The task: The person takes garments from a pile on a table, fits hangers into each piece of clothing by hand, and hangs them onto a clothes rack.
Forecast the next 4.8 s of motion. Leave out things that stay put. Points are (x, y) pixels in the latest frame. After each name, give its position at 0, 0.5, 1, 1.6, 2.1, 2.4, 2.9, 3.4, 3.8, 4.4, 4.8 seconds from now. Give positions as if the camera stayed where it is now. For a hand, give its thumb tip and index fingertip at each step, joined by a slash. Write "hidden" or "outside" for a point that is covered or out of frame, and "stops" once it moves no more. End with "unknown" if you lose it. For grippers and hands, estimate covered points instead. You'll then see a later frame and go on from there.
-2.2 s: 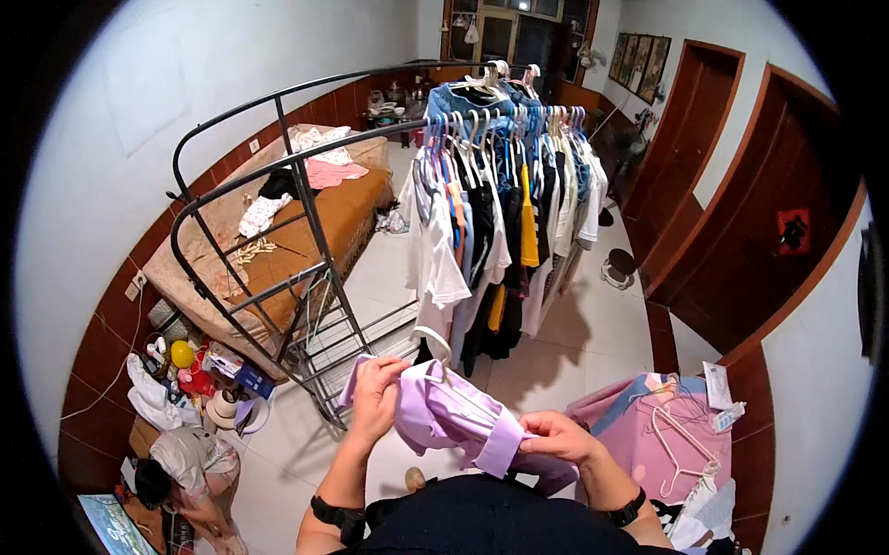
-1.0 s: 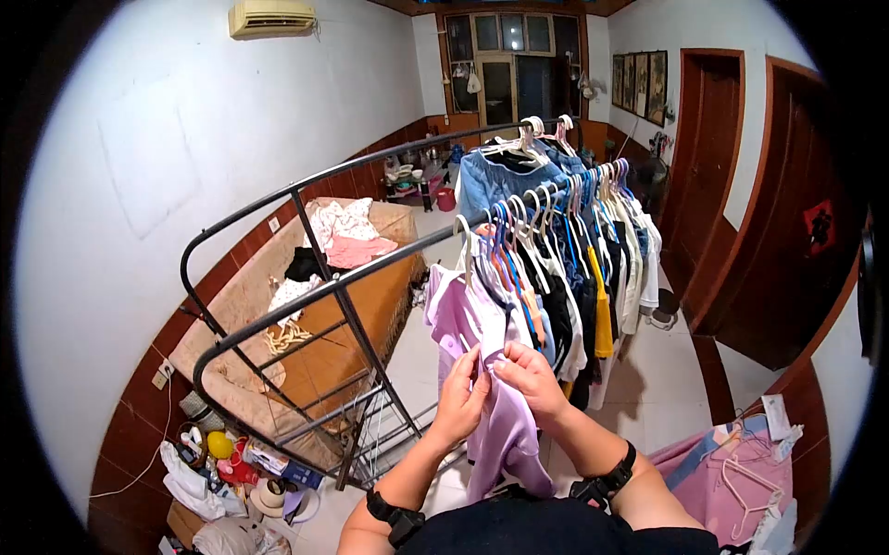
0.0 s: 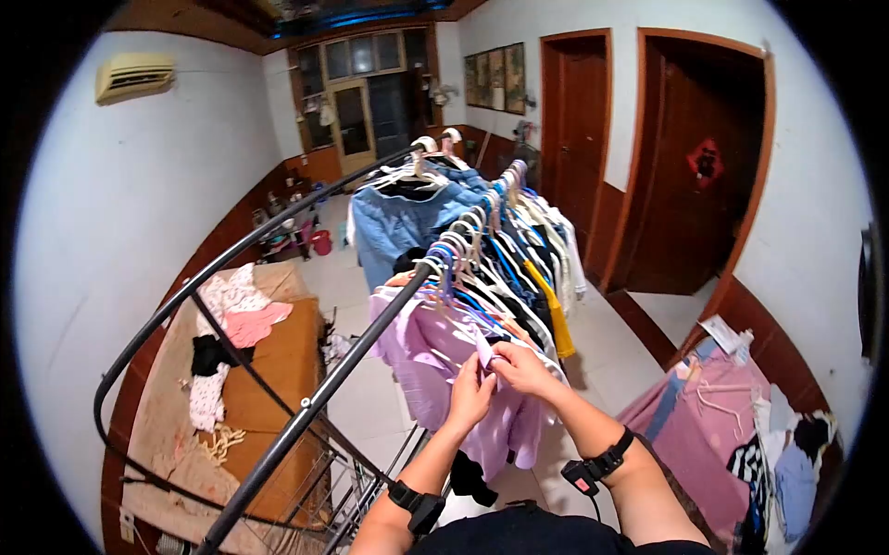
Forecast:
lilac collared shirt on white hanger: (451, 375) (511, 442) stops
periwinkle blue shorts: (795, 483) (795, 483) (795, 483) (795, 483) (795, 483) (795, 483) (801, 490) (811, 469) (820, 437) (781, 428) (738, 424)
left hand: (493, 375)/(480, 351) (507, 429)/(488, 396) (577, 519)/(574, 506) (702, 511)/(702, 502) (755, 473)/(758, 469) (784, 482)/(792, 476) (791, 494)/(793, 486) (815, 446)/(812, 447) (830, 400)/(833, 402) (779, 370)/(786, 370) (735, 386)/(740, 390)
right hand: (492, 359)/(488, 356) (555, 441)/(553, 434) (627, 517)/(626, 508) (720, 524)/(716, 521) (757, 496)/(754, 497) (763, 513)/(761, 513) (783, 528)/(787, 527) unknown

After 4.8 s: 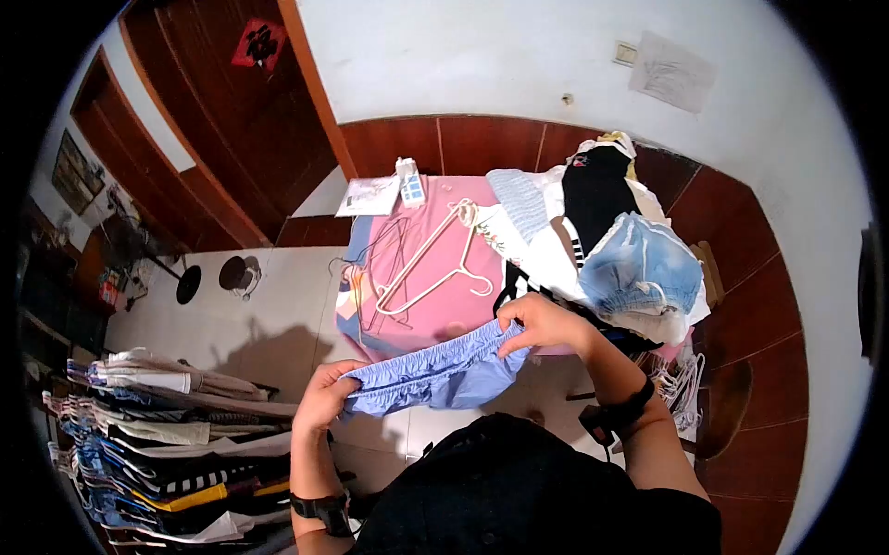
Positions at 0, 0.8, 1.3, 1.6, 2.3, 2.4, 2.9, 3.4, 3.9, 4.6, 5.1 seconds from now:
periwinkle blue shorts: (433, 375) (447, 320) (410, 292) (410, 299) (404, 308) (403, 314) (362, 402) (366, 503) outside (365, 531) (380, 502)
black wire hanger: (372, 271) (372, 271) (372, 271) (361, 265) (319, 259) (322, 250) (368, 324) (351, 457) (318, 498) (309, 533) (326, 525)
left hand: (356, 379)/(374, 367) (381, 344)/(383, 339) (359, 322)/(363, 320) (382, 317)/(384, 315) (366, 326)/(372, 326) (363, 331)/(367, 327) (330, 416)/(335, 397) (339, 496)/(334, 492) (292, 541)/(287, 540) outside (332, 543)/(330, 537)
right hand: (503, 351)/(509, 329) (475, 287)/(476, 272) (395, 254)/(400, 245) (392, 249)/(369, 237) (371, 255)/(356, 227) (362, 255)/(352, 229) (385, 293)/(380, 297) (335, 480)/(335, 472) (403, 510)/(375, 513) (390, 424)/(374, 424) (383, 437)/(356, 431)

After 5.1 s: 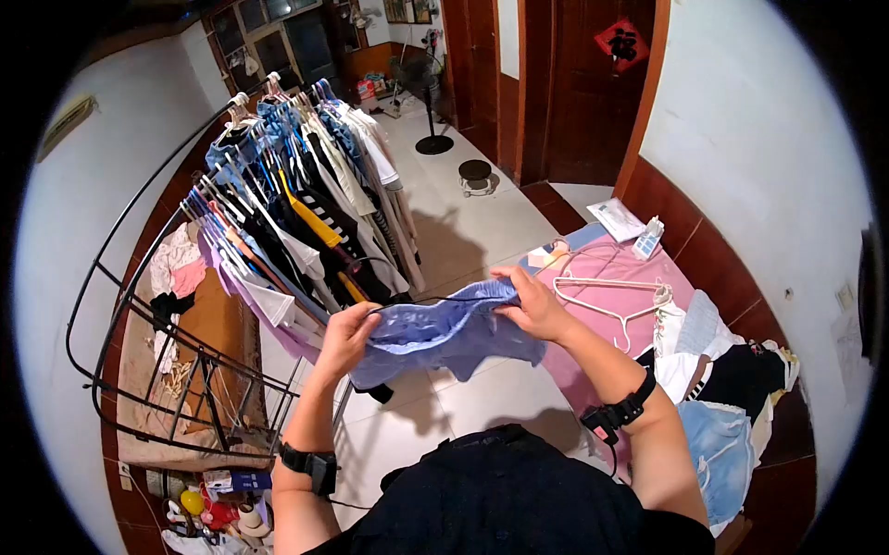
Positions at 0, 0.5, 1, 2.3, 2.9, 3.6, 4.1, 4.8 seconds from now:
periwinkle blue shorts: (442, 336) (466, 374) (484, 364) (478, 265) (348, 403) (220, 385) (196, 299) (212, 266)
black wire hanger: (396, 305) (462, 384) (457, 301) (429, 163) (295, 352) (195, 340) (176, 256) (200, 234)
left hand: (386, 312)/(388, 311) (428, 398)/(423, 393) (398, 327)/(393, 322) (549, 340)/(548, 295) (315, 389)/(280, 366) (260, 409)/(227, 370) (226, 318)/(200, 288) (255, 303)/(238, 276)
right hand: (502, 305)/(498, 282) (552, 357)/(533, 347) (561, 328)/(558, 300) (579, 231)/(567, 230) (390, 379)/(384, 372) (245, 388)/(239, 372) (211, 301)/(206, 287) (235, 283)/(235, 264)

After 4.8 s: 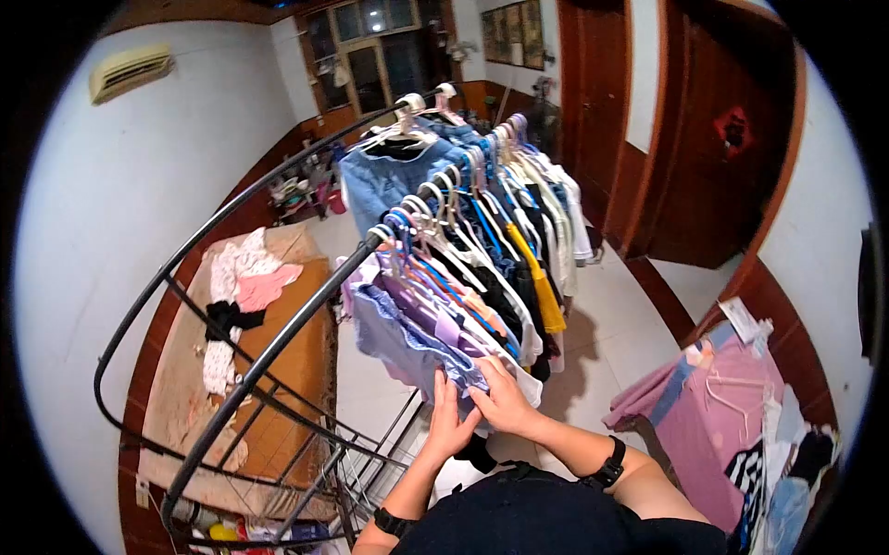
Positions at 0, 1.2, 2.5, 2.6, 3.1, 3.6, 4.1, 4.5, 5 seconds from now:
periwinkle blue shorts: (410, 344) hidden hidden hidden hidden hidden hidden (449, 376) (449, 376)
light blue denim shorts: (789, 511) (789, 511) (801, 515) (800, 516) (798, 520) hidden hidden (784, 487) (718, 471)
left hand: (479, 407)/(452, 365) outside/(636, 546) (774, 516)/(781, 509) (771, 514)/(778, 508) (776, 510)/(778, 508) (775, 519)/(777, 511) (780, 493)/(787, 488) (753, 437)/(758, 434) (673, 440)/(676, 439)
right hand: (473, 385)/(474, 357) (642, 549)/(638, 547) (771, 537)/(769, 535) (770, 541)/(768, 540) unknown

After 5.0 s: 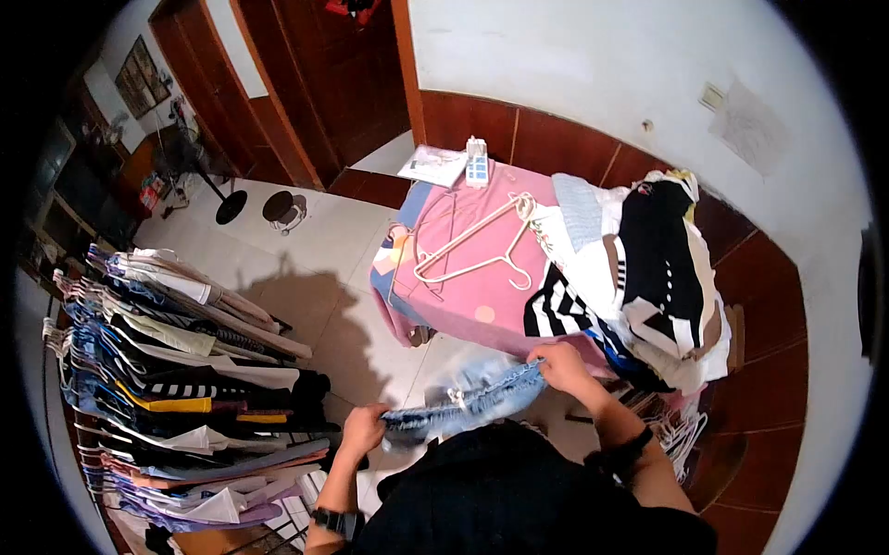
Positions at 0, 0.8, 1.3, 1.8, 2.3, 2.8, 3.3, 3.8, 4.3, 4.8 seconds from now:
light blue denim shorts: (465, 402) (455, 234) (430, 222) (429, 215) (434, 198) (435, 215) (381, 302) (343, 444) (474, 491) (506, 487)
pink plastic hanger: (435, 229) (435, 229) (425, 249) (421, 245) (422, 228) (446, 239) (433, 295) (389, 347) (438, 395) (363, 474)
left hand: (377, 412)/(385, 402) (414, 315)/(417, 316) (420, 302)/(420, 303) (419, 295)/(418, 292) (409, 275)/(411, 262) (389, 289)/(398, 265) (358, 353)/(375, 315) (351, 377)/(354, 356) (410, 442)/(415, 416) (376, 523)/(367, 510)
right hand: (543, 357)/(531, 350) (474, 233)/(474, 224) (414, 227)/(410, 227) (413, 220)/(409, 219) (417, 198)/(421, 194) (466, 182)/(467, 181) (442, 266)/(438, 256) (389, 357)/(394, 343) (437, 406)/(411, 394) (493, 377)/(485, 362)

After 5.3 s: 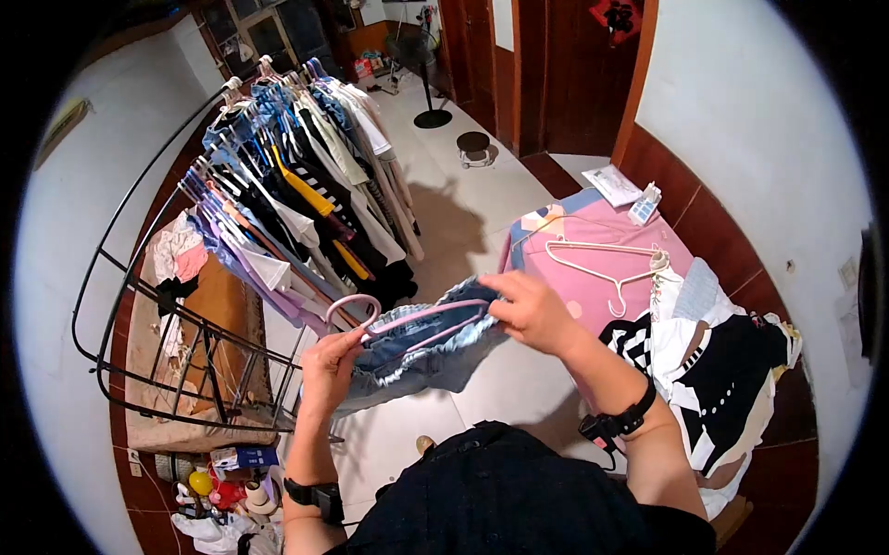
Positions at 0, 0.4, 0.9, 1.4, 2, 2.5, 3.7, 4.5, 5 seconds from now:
light blue denim shorts: (420, 350) (357, 376) (304, 367) (276, 345) (246, 311) (228, 279) (220, 257) (238, 267) hidden
pink plastic hanger: (386, 330) (320, 352) (298, 331) (259, 323) (224, 275) (214, 229) (207, 219) hidden hidden
left hand: (357, 345)/(362, 328) (289, 367)/(287, 350) (246, 365)/(244, 350) (212, 341)/(211, 339) (195, 284)/(192, 279) (184, 241)/(184, 236) (223, 260)/(207, 252) (316, 334)/(323, 333) (452, 401)/(449, 407)
right hand: (501, 323)/(498, 310) (372, 337)/(371, 302) (319, 325)/(320, 311) (297, 321)/(295, 300) (229, 281)/(233, 276) (201, 249)/(207, 247) (215, 259)/(212, 231) (323, 345)/(332, 336) (511, 480)/(519, 475)

